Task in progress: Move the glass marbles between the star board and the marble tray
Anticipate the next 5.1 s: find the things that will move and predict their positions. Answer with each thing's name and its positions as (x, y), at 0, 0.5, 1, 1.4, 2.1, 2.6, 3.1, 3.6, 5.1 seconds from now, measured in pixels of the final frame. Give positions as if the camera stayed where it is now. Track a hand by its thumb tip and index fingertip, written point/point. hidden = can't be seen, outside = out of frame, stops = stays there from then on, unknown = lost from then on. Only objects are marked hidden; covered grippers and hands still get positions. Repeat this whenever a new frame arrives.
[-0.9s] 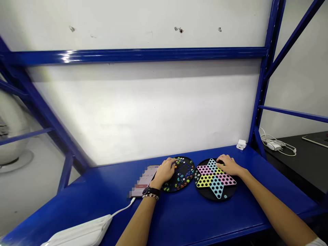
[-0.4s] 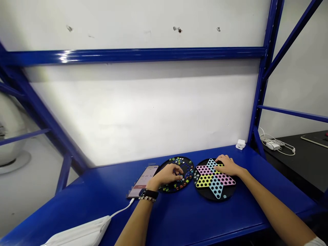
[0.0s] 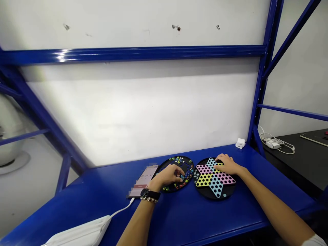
small bunch of light blue glass marbles: (182, 177) (180, 177) hidden hidden (202, 190) stops
light blue glass marbles: hidden hidden hidden hidden hidden hidden (156, 172) (158, 169) (168, 171)
left hand: (182, 181)/(184, 177) (183, 181)/(183, 179) (184, 179)/(184, 180) (212, 192)/(212, 189) (176, 163)/(182, 157) (170, 160)/(174, 158) (155, 172)/(160, 168) (157, 173)/(161, 166) (167, 176)/(174, 173)

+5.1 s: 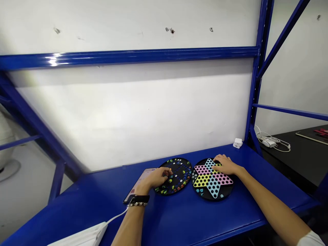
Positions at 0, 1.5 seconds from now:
light blue glass marbles: (166, 174) (202, 184)
left hand: (165, 179)/(172, 176) (206, 189)/(209, 187)

